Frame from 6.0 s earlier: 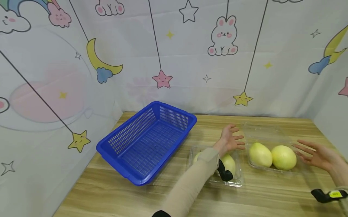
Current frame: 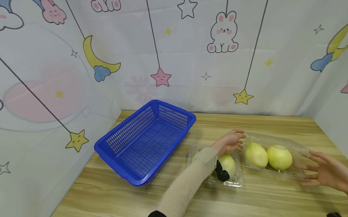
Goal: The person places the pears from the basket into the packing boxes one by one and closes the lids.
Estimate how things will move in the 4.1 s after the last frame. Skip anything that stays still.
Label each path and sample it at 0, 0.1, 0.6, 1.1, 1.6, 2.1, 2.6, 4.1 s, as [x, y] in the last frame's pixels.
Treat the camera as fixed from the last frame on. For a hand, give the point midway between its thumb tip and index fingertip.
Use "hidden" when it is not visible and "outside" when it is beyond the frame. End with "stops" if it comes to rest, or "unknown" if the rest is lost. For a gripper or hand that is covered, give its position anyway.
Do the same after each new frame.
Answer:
clear plastic clamshell box with two pears: [271, 156] [272, 156] [273, 152] [274, 148] stops
left hand: [242, 133] [243, 134] [245, 132] [245, 142] [248, 144] [250, 149] [254, 156] [252, 157]

